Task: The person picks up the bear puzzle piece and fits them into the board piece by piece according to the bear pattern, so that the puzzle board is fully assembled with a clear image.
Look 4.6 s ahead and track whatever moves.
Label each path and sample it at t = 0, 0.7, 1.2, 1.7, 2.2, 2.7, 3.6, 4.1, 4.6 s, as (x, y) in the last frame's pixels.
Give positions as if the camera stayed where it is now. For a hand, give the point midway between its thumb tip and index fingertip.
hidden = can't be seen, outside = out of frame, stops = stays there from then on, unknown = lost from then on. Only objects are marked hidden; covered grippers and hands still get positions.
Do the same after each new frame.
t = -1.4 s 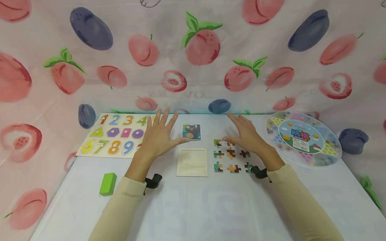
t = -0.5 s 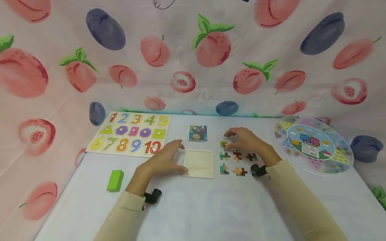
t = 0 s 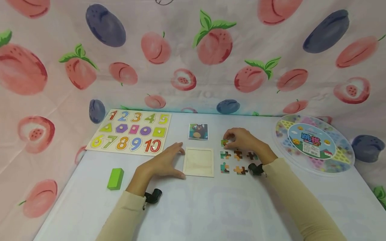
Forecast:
green corner puzzle piece: (224, 143) (224, 143) (222, 142) (218, 144) (204, 154) (194, 154) stops
right hand: (225, 143) (225, 146) (224, 145) (218, 145) (206, 153) (196, 155) stops

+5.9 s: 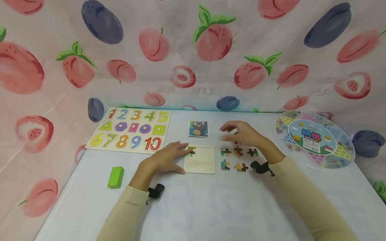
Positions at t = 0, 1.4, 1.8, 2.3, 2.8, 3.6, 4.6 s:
bear face puzzle piece: (238, 143) (238, 141) (238, 140) (237, 140) (236, 140) (223, 140) (203, 146)
right hand: (222, 135) (238, 140) (238, 141) (239, 142) (238, 141) (224, 141) (205, 146)

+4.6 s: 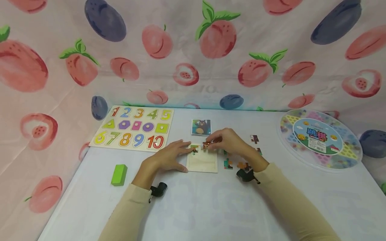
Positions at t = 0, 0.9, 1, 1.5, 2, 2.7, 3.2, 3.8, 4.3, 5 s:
right hand: (207, 145) (202, 149) (203, 149) (203, 150) (203, 150) (207, 143) (231, 131) (251, 135) (252, 138) (254, 139)

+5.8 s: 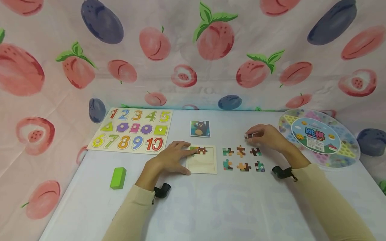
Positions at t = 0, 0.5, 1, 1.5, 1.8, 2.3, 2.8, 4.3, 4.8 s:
dark corner puzzle piece: (249, 137) (225, 143) (211, 148) stops
right hand: (247, 137) (224, 143) (210, 150) (209, 151) (209, 152) (210, 153) (210, 153) (228, 145) (228, 152)

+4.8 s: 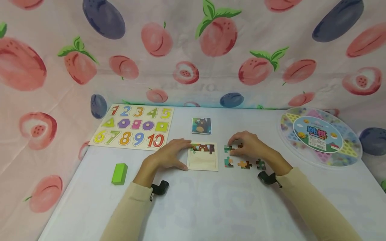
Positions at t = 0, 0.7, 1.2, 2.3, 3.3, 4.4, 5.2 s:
teal edge puzzle piece: (229, 149) (228, 149) (228, 147) (210, 153) (194, 154) stops
right hand: (230, 149) (229, 150) (229, 148) (213, 152) (196, 156) stops

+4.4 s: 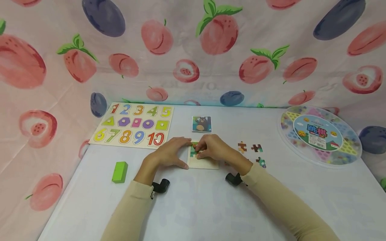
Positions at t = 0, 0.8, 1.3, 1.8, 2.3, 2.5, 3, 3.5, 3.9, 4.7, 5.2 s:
orange-brown bear body puzzle piece: (242, 146) (242, 146) (242, 146) (242, 146) (242, 146) (242, 147) (242, 147) (242, 147) (242, 147) (237, 142) (223, 146)
right hand: (197, 155) (198, 153) (214, 142) (238, 139) (243, 147) (243, 148) (241, 149) (241, 149) (240, 149) (236, 142) (222, 146)

